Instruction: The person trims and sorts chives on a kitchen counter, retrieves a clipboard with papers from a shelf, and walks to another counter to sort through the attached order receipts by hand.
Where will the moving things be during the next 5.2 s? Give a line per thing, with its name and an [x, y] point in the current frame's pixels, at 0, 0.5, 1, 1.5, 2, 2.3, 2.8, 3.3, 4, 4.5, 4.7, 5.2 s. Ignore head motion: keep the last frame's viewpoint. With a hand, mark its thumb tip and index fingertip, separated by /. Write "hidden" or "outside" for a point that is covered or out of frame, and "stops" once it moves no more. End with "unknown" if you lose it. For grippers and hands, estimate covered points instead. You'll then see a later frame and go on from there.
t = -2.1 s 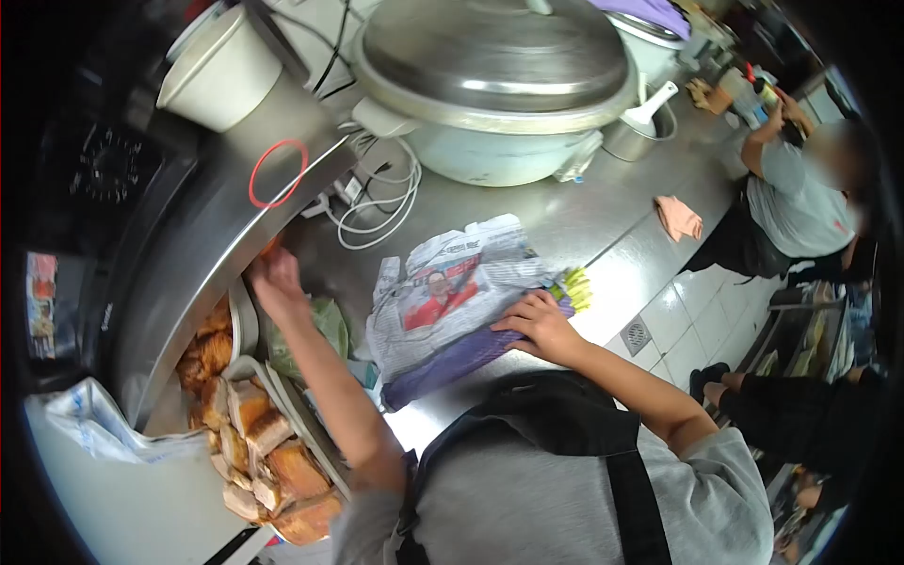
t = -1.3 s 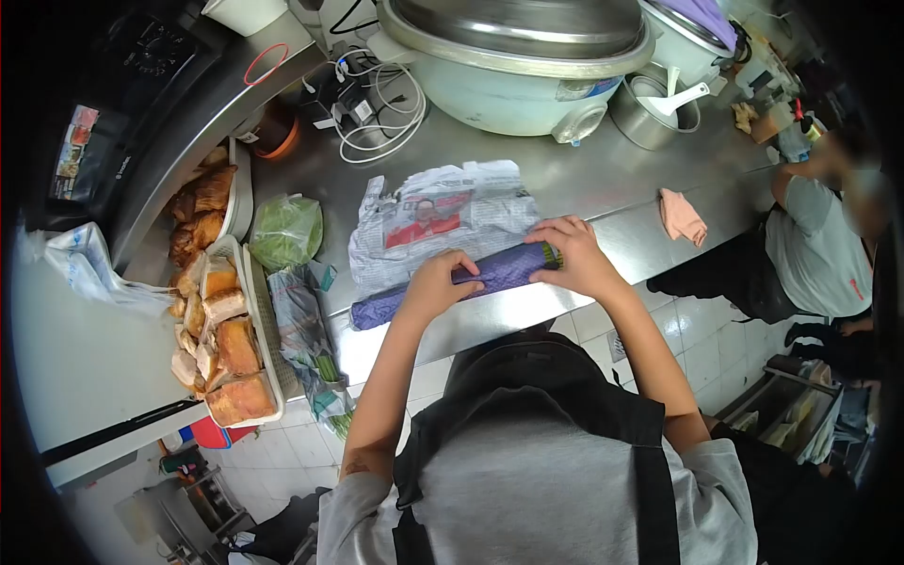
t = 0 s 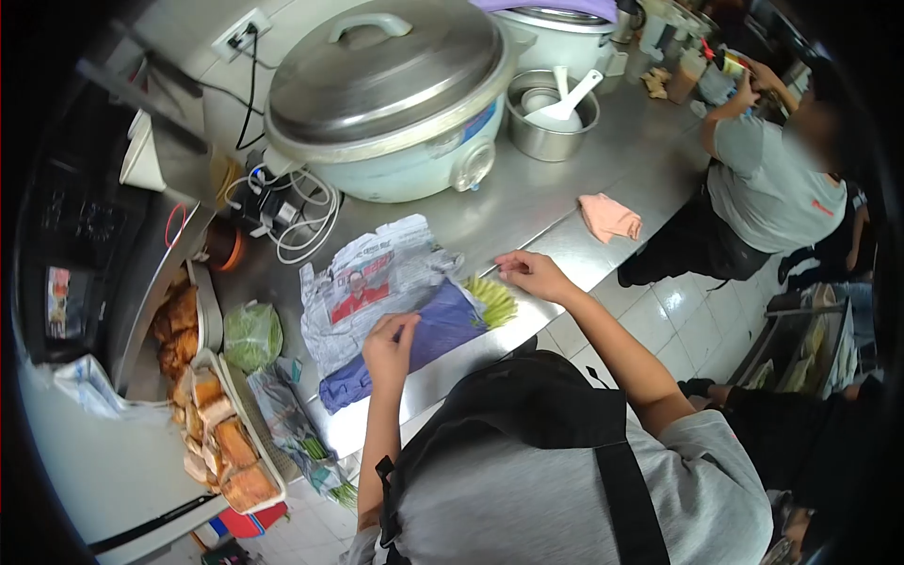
newspaper wrapper with purple edge: [388, 311] [393, 298] [388, 332] [383, 328] [381, 326] [411, 313] stops
large bundle of chives: [487, 301] [433, 298] [398, 337] [394, 326] [406, 333] [435, 322] [446, 310] stops
plastic bag of leafy greens: [253, 336] [253, 336] [253, 336] [253, 336] [253, 336] [253, 336] [249, 331] [242, 299] stops
few chive stalks: hidden hidden hidden hidden hidden hidden hidden [459, 264] [405, 294] [360, 299] [365, 297] [404, 297]
left hand: [414, 321]/[412, 318] [465, 360]/[460, 343] [451, 374]/[446, 362] [427, 345]/[411, 318] [420, 340]/[394, 307] [466, 339]/[442, 299] [273, 326]/[245, 316] [448, 280]/[441, 257] [410, 277]/[426, 286] [364, 291]/[387, 289] [368, 307]/[394, 305] [405, 311]/[420, 318]
right hand: [503, 277]/[497, 263] [523, 278]/[516, 268] [471, 324]/[436, 302] [448, 281]/[431, 267] [412, 281]/[411, 277] [453, 259]/[447, 257] [503, 255]/[497, 245] [475, 266]/[467, 253] outside outside [339, 425]/[336, 420] [400, 290]/[400, 277]

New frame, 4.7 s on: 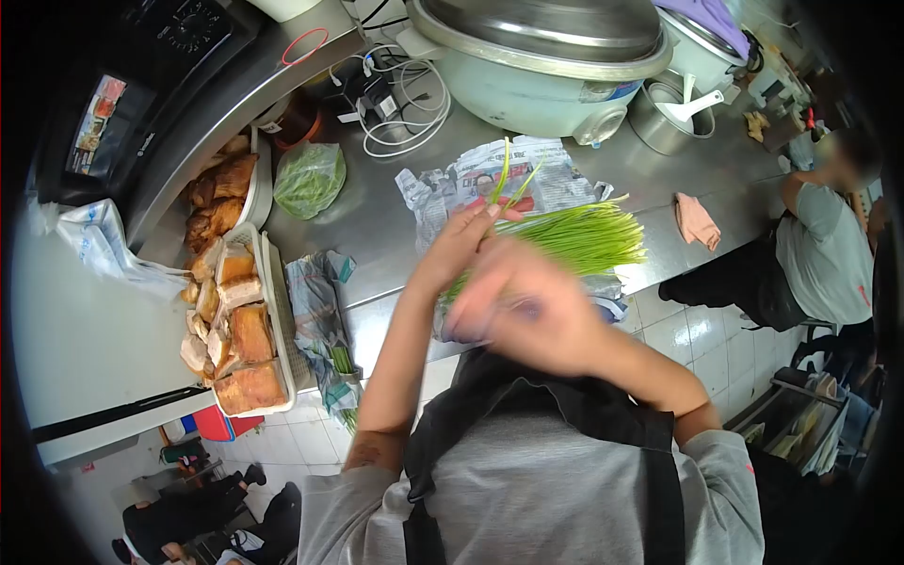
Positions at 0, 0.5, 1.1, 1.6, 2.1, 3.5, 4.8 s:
few chive stalks: [494, 201] [536, 213] [450, 194] [478, 187] [475, 174] [423, 186] [346, 212]
left hand: [498, 210]/[519, 219] [536, 228]/[542, 242] [427, 144]/[452, 135] [463, 141]/[482, 127] [472, 141]/[487, 133] [412, 156]/[434, 142] [350, 205]/[357, 193]
right hand: [480, 319]/[474, 312] [542, 203]/[531, 195] [510, 249]/[493, 249] [515, 227]/[503, 227] [524, 214]/[507, 215] [500, 239]/[494, 242] [528, 199]/[521, 203]

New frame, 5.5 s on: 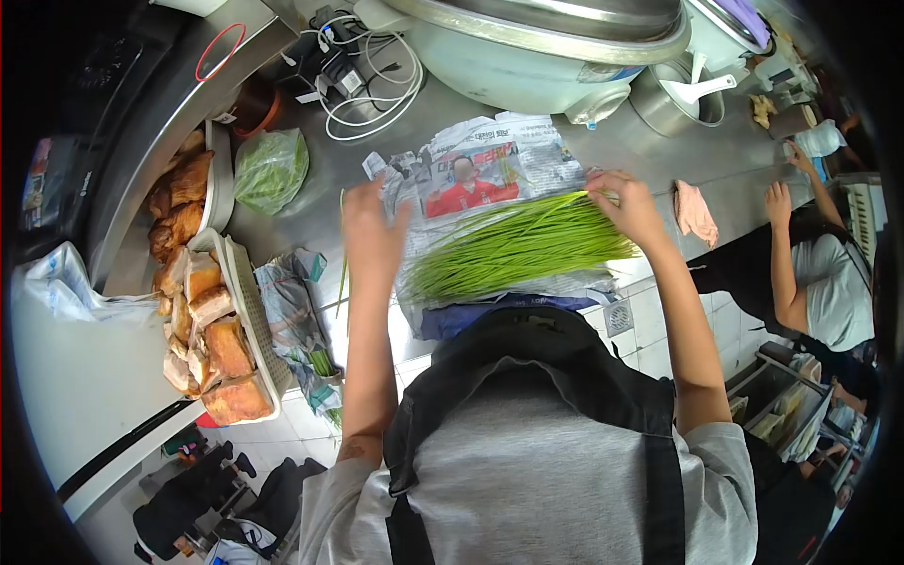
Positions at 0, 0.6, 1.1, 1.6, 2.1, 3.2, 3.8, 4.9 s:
long chive stalk: hidden [502, 138] [452, 147] [486, 153] [485, 153] [480, 161] [474, 163] [434, 155]
left hand: [408, 205]/[382, 178] [510, 167]/[526, 161] [449, 147]/[473, 132] [486, 175]/[505, 164] [489, 181]/[498, 170] [488, 181]/[493, 164] [487, 179]/[488, 165] [443, 164]/[449, 155]
right hand: [596, 196]/[593, 186] [613, 165]/[601, 143] [535, 216]/[516, 213] [510, 214]/[495, 202] [512, 201]/[496, 194] [503, 212]/[500, 192] [529, 175]/[516, 177] [515, 179]/[501, 186]

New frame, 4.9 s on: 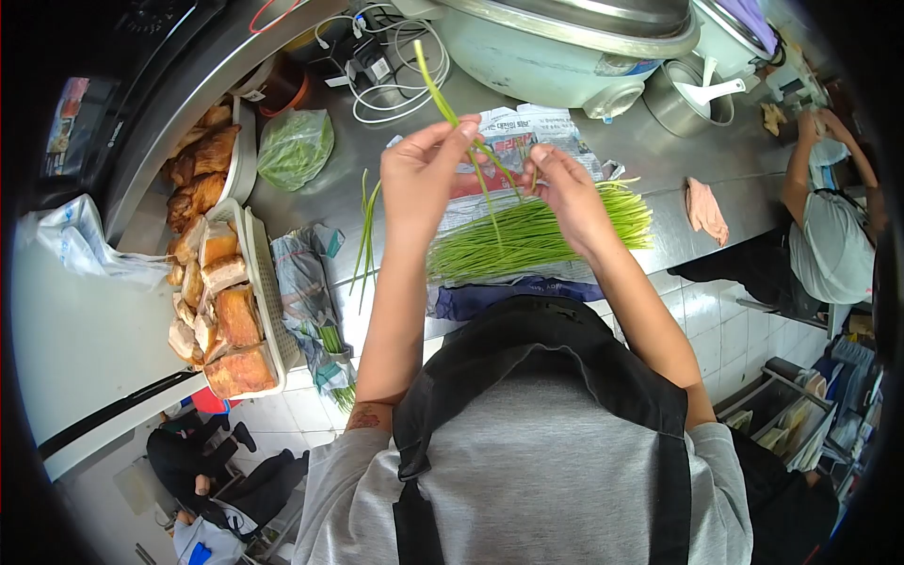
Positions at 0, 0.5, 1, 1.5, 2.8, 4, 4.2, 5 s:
pink cloth: [705, 210] [705, 210] [705, 210] [705, 210] [705, 210] [700, 215] [686, 215] [693, 222]
long chive stalk: [460, 130] [457, 130] [465, 140] [451, 138] [362, 149] [374, 220] stops
left hand: [472, 127]/[477, 122] [445, 126]/[469, 114] [444, 128]/[472, 112] [415, 117]/[441, 107] [315, 127]/[331, 111] [538, 190]/[541, 178] [561, 192]/[562, 187] [528, 181]/[524, 165]
right hand: [537, 151]/[524, 158] [481, 184]/[460, 192] [496, 179]/[469, 187] [489, 167]/[473, 177] [476, 232]/[465, 242] [683, 204]/[689, 195] [667, 206]/[674, 192] [622, 184]/[618, 179]

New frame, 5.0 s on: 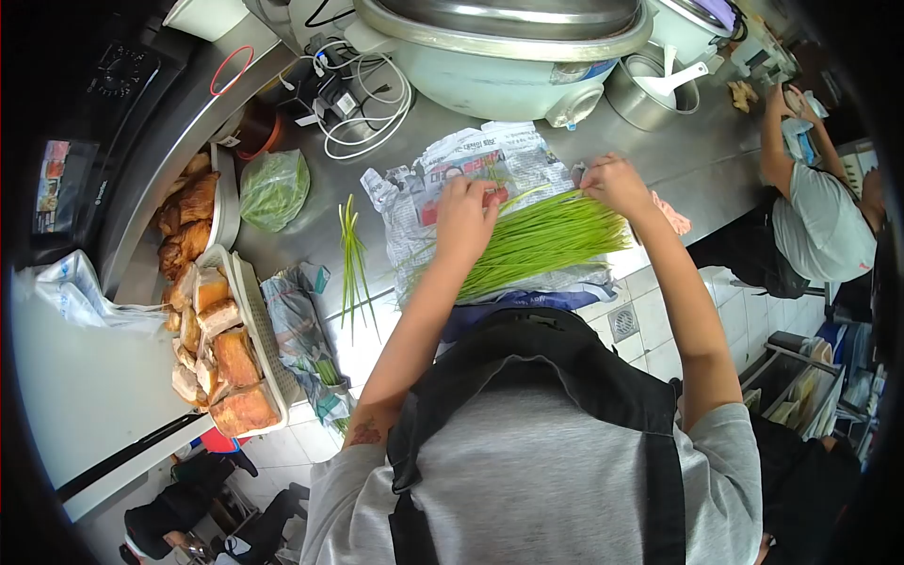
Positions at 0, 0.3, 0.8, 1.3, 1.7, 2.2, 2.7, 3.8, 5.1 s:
thin chive stalk: [525, 195] [518, 208] [498, 217] [474, 183] [409, 210] [347, 199] [348, 241] stops
long chive stalk: hidden hidden hidden hidden hidden hidden [474, 214] [503, 198] [444, 175]
left hand: [496, 200]/[490, 185] [533, 211]/[534, 196] [539, 211]/[538, 195] [476, 182]/[490, 178] [389, 165]/[409, 150] [360, 203]/[365, 191] [445, 205]/[441, 183] [509, 206]/[519, 198] [452, 158]/[465, 155]
right hand: [592, 189]/[588, 184] [599, 187]/[595, 179] [590, 193]/[591, 185] [562, 160]/[551, 155] [450, 261]/[443, 264] [485, 184]/[474, 186] [533, 185]/[534, 181] [568, 138]/[562, 110] [527, 187]/[507, 188]

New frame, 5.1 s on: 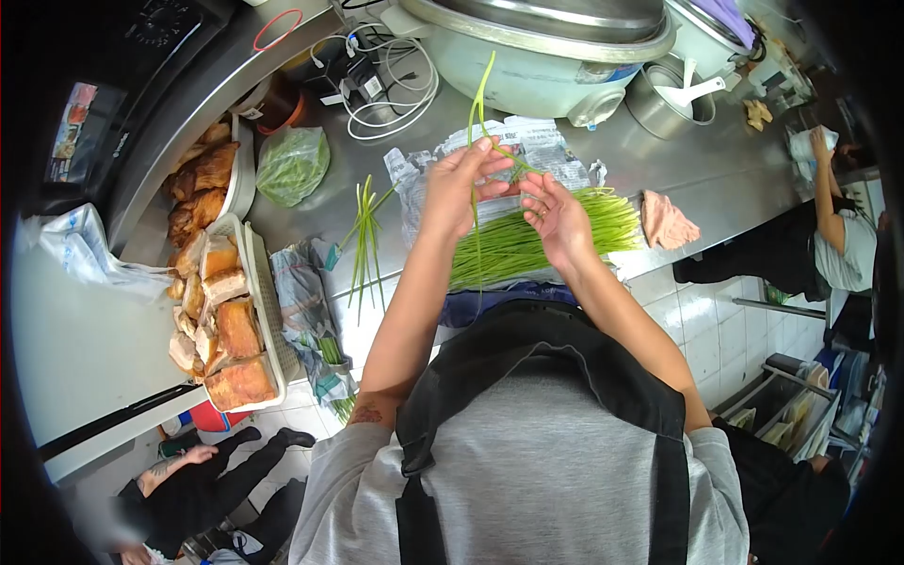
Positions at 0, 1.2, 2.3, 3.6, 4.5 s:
long chive stalk: [477, 148] [365, 216] [367, 246] stops
long chive stalk: hidden hidden [547, 176] [507, 170] [477, 156]
left hand: [481, 140]/[492, 140] [369, 227]/[359, 227] [541, 190]/[540, 185] [505, 160]/[515, 156] [468, 135]/[486, 135]
right hand: [549, 176]/[529, 177] [535, 160]/[531, 155] [603, 158]/[598, 137] [523, 189]/[517, 189] [500, 191]/[487, 204]

